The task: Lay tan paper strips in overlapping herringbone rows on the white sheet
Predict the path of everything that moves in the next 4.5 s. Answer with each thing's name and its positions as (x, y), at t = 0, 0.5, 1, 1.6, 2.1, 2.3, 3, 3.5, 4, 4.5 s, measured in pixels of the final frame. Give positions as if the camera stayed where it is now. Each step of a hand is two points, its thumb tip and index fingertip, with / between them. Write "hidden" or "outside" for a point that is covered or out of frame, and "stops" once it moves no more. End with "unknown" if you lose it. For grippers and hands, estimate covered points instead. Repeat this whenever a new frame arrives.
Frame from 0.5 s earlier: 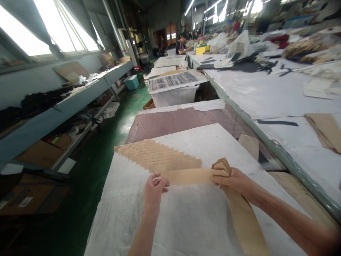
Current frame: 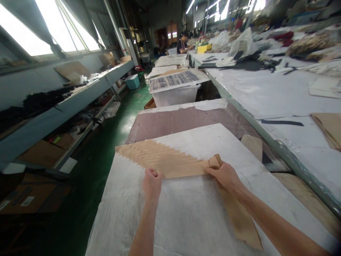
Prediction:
bundle of tan paper strips: (232, 203) (232, 202) (230, 202) (269, 225) (258, 248) (251, 253) (253, 252) (249, 209) (247, 208) (246, 210)
tan paper strip: (182, 170) (182, 171) (181, 171) (188, 174) (188, 174) (188, 174) (188, 174) hidden hidden hidden
tan paper strip: hidden hidden hidden hidden hidden hidden (214, 215) (191, 179) (189, 175) (192, 176)
left hand: (160, 174)/(154, 171) (160, 175)/(154, 171) (161, 175)/(156, 171) (190, 195)/(193, 188) unknown
right hand: (208, 168)/(213, 172) (209, 169)/(212, 168) (210, 171)/(212, 167) (232, 179)/(233, 187) (234, 218)/(225, 221) (227, 223)/(229, 240) (226, 230)/(221, 231) (219, 180)/(223, 182) (217, 172)/(220, 174) (220, 173)/(221, 172)

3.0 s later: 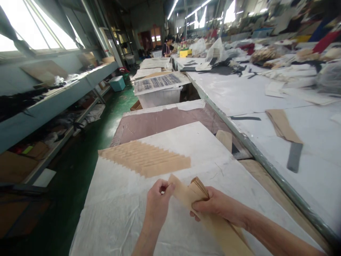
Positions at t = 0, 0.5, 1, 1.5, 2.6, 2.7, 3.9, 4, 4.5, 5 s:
bundle of tan paper strips: (214, 220) (217, 190) (217, 190) (217, 192) (214, 204) (214, 209) (224, 194) (224, 194) (223, 195) (223, 196)
tan paper strip: (185, 197) (171, 172) (170, 169) (173, 169) (173, 172) (173, 172) hidden hidden hidden hidden
left hand: (173, 184)/(170, 191) (150, 175)/(151, 180) (151, 174)/(151, 180) (152, 174)/(151, 182) (197, 180)/(191, 181) (198, 181)/(192, 181) (157, 178)/(157, 182) stops
right hand: (196, 208)/(193, 210) (195, 169)/(198, 171) (195, 163)/(197, 165) (197, 164)/(199, 164) (196, 193)/(193, 187) (195, 194)/(191, 189) (198, 165)/(202, 170) (197, 164)/(203, 170) (198, 164)/(202, 165) (200, 166)/(202, 164)

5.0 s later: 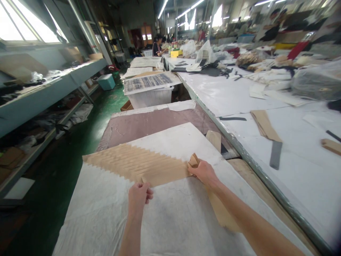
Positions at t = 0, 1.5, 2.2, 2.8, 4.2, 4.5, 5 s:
bundle of tan paper strips: (213, 198) (206, 218) (221, 197) (221, 199) (224, 218) (215, 226) (224, 222)
tan paper strip: hidden (185, 188) (171, 176) (169, 177) (177, 181) stops
left hand: (149, 183)/(149, 189) (181, 186)/(179, 181) (150, 184)/(152, 189) (151, 184)/(153, 190) (178, 187)/(175, 185) (191, 191)/(189, 197) (166, 187)/(169, 190)
right hand: (190, 168)/(193, 166) (184, 197)/(183, 197) (195, 171)/(200, 174) (194, 170)/(197, 169) (198, 193)/(203, 196) (190, 203)/(190, 201) (200, 210)/(202, 207)

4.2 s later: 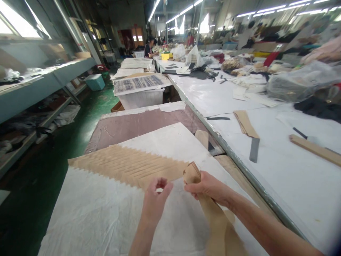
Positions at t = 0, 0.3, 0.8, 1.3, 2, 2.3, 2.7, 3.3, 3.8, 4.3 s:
bundle of tan paper strips: (209, 208) (201, 215) (209, 211) (213, 193) (215, 195) (214, 197) (215, 197) (214, 195) (222, 199) (212, 203)
tan paper strip: hidden hidden (174, 189) (170, 176) (167, 178) (168, 178) (169, 178) (171, 176) (173, 178) (168, 181)
left hand: (168, 183)/(165, 182) (180, 186)/(178, 192) (156, 185)/(160, 187) (150, 185)/(150, 190) (151, 188)/(151, 192) (152, 188)/(152, 192) (152, 188)/(152, 192) (159, 195)/(159, 186) (168, 197)/(160, 189) (164, 196)/(159, 190)
right hand: (186, 187)/(191, 190) (178, 196)/(179, 195) (188, 202)/(190, 200) (190, 169)/(195, 172) (190, 168)/(194, 169) (191, 168)/(194, 166) (191, 168)/(194, 166) (191, 168)/(197, 163) (196, 169)/(199, 166) (191, 190)/(178, 178)

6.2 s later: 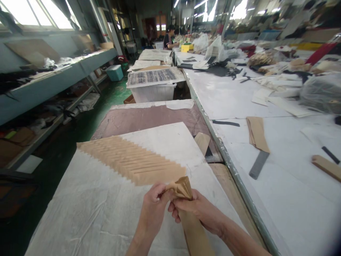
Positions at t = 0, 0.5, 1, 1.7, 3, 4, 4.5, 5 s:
bundle of tan paper strips: (191, 216) (213, 203) (209, 193) (214, 204) (205, 224) (219, 200) (221, 205) (224, 211)
tan paper strip: (177, 192) (174, 192) (166, 178) (165, 179) (167, 183) hidden hidden hidden
left hand: (174, 189)/(173, 198) (149, 186)/(149, 189) (141, 179)/(143, 186) (143, 181)/(144, 188) (185, 199)/(184, 203) (151, 186)/(151, 192) stops
right hand: (175, 201)/(171, 205) (194, 191)/(195, 194) (188, 172)/(191, 170) (190, 172)/(192, 170) (184, 210)/(185, 212) (195, 177)/(204, 188) (197, 177)/(202, 185) (197, 178)/(198, 175)

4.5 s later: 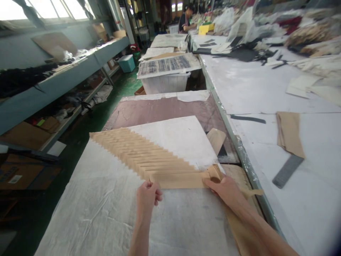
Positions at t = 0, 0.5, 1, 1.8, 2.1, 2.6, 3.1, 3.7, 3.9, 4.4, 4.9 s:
bundle of tan paper strips: (234, 213) (237, 221) (233, 216) (232, 245) (242, 246) (244, 217) (242, 214) (246, 224) (247, 228) (266, 238) outside
tan paper strip: (178, 181) (179, 182) (180, 182) (184, 187) (184, 187) hidden hidden hidden hidden hidden hidden
tan paper strip: hidden hidden hidden hidden (206, 204) (190, 189) (186, 186) (187, 187) (187, 188) (196, 188) (194, 195)
left hand: (158, 183)/(157, 188) (159, 184)/(158, 189) (158, 188)/(159, 182) (207, 208)/(204, 213) (191, 198)/(193, 202) (167, 189)/(165, 195) (164, 188)/(164, 194) (166, 189)/(165, 196) (167, 190)/(166, 196) (168, 194)/(172, 189) (225, 211)/(222, 218)
right hand: (207, 179)/(212, 188) (208, 180)/(209, 176) (209, 181)/(214, 180) (208, 225)/(205, 224) (212, 221)/(211, 224) (219, 189)/(228, 199) (214, 184)/(220, 193) (216, 185)/(217, 182) (216, 185)/(217, 180) (231, 190)/(234, 189) (223, 225)/(224, 227)

